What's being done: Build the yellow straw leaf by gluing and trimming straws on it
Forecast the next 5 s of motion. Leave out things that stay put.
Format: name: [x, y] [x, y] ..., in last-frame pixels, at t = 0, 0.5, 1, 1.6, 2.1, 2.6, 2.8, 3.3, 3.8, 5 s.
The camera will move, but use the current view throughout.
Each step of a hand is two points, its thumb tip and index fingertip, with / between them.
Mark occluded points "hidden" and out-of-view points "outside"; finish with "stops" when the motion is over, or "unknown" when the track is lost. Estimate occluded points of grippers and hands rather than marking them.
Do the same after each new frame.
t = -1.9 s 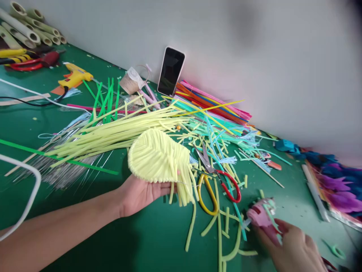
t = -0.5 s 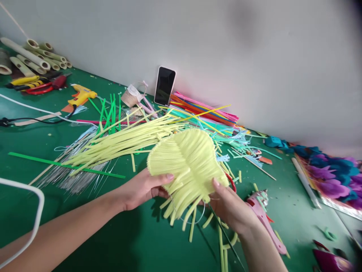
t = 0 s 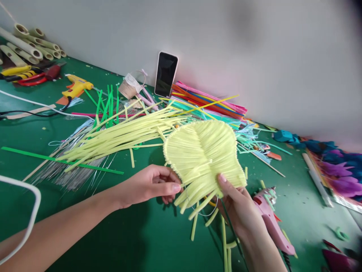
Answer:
yellow straw leaf: [204, 160] [206, 159] [219, 155] [216, 158] [214, 159] [200, 170] [190, 171] stops
left hand: [182, 188]/[179, 191] [180, 184]/[174, 189] [174, 166]/[176, 181] [182, 184]/[173, 193] [183, 191]/[168, 198] [177, 186]/[167, 194] [173, 192]/[162, 196] [172, 181]/[163, 189] [167, 180]/[157, 190] [159, 182]/[155, 183]
right hand: [219, 174]/[211, 165] [215, 177]/[213, 163] [222, 178]/[223, 165] [221, 176]/[224, 165] [220, 177]/[223, 164] [218, 187]/[224, 171] [201, 208]/[208, 180] [163, 227]/[174, 180] [160, 221]/[172, 178] [160, 217]/[174, 178]

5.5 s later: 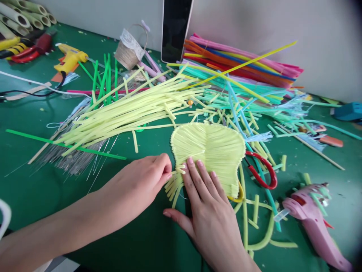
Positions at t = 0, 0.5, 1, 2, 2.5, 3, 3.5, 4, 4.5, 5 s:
yellow straw leaf: [207, 159] [208, 159] [208, 159] [206, 159] [209, 157] [206, 160] [240, 155] [230, 156] stops
left hand: [166, 172]/[165, 174] [183, 170]/[190, 170] [161, 170]/[160, 167] [164, 179]/[172, 181] [195, 175]/[201, 177] [161, 154]/[165, 154] [192, 163]/[188, 149] [184, 169]/[178, 172] [183, 168]/[179, 173] [185, 169]/[174, 180]
right hand: [165, 209]/[182, 167] [164, 209]/[183, 168] [169, 207]/[187, 165] [167, 208]/[183, 171] [166, 209]/[184, 173] [228, 175]/[242, 159] [268, 176]/[267, 153] [243, 178]/[248, 161] [243, 181]/[251, 162] [242, 179]/[247, 164]

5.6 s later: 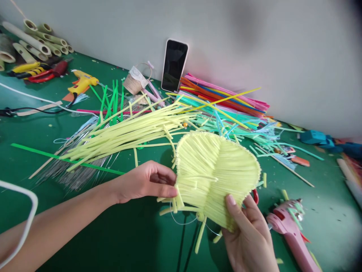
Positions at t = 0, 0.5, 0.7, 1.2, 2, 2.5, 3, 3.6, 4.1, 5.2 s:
yellow straw leaf: [214, 177] [211, 178] [211, 178] [209, 178] [210, 179] [205, 180] [217, 178] [216, 177] [213, 178] [216, 177]
left hand: [181, 194]/[177, 193] [180, 195]/[176, 193] [182, 193]/[177, 191] [181, 195]/[170, 197] [180, 194]/[177, 190] [178, 199]/[172, 195] [178, 195]/[182, 186] [186, 195]/[182, 202] [185, 188]/[178, 208] [183, 182]/[169, 187]
right hand: [228, 195]/[231, 180] [226, 194]/[229, 180] [224, 195]/[228, 181] [224, 195]/[224, 181] [226, 196]/[228, 180] [222, 197]/[224, 179] [232, 193]/[232, 182] [230, 193]/[229, 184] [230, 196]/[228, 180] [232, 197]/[236, 179]

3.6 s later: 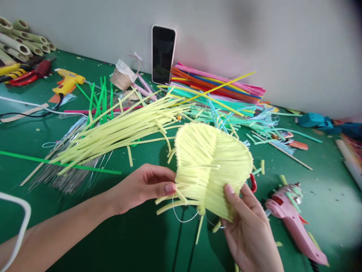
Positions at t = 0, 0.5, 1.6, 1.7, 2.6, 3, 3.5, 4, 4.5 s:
yellow straw leaf: [211, 168] [208, 169] [211, 168] [210, 168] [208, 169] [199, 172] [180, 160] [179, 160] [176, 170]
left hand: [179, 189]/[176, 196] [177, 182]/[174, 203] [176, 176]/[163, 182] [177, 173]/[164, 181] [173, 181]/[177, 178] [179, 180]/[185, 176] [180, 189]/[185, 167] [181, 190]/[182, 180] [178, 192]/[174, 187]
right hand: [225, 183]/[226, 174] [226, 186]/[225, 170] [227, 187]/[233, 169] [226, 186]/[233, 167] [223, 185]/[227, 169] [221, 176]/[219, 163] [183, 192]/[187, 196] [166, 217]/[162, 218] [174, 238]/[166, 225]

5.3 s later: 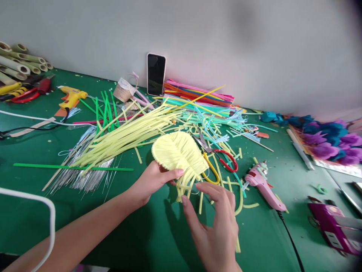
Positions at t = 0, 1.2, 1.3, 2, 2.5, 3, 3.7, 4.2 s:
left hand: [187, 173]/[183, 167] [188, 173]/[186, 170] [190, 175]/[188, 165] [187, 172]/[186, 169] [187, 173]/[188, 167] [188, 171]/[188, 166] [187, 170]/[189, 160] [186, 166]/[188, 161]
right hand: [188, 196]/[196, 191] [187, 195]/[188, 194] [187, 195]/[188, 189] [196, 201]/[193, 201] [200, 202]/[197, 199] [190, 201]/[191, 193] [204, 194]/[187, 181] [201, 185]/[196, 185]

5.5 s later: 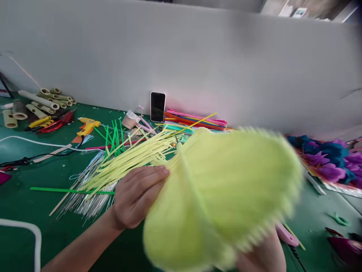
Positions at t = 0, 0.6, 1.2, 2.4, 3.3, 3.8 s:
yellow straw leaf: [212, 196] [193, 186] [187, 195] [178, 195] [179, 194] [213, 163]
right hand: [259, 178]/[209, 174] [215, 180]/[206, 170] [206, 182]/[199, 177] [198, 185]/[192, 176] [199, 184]/[194, 175] [221, 180]/[221, 176]

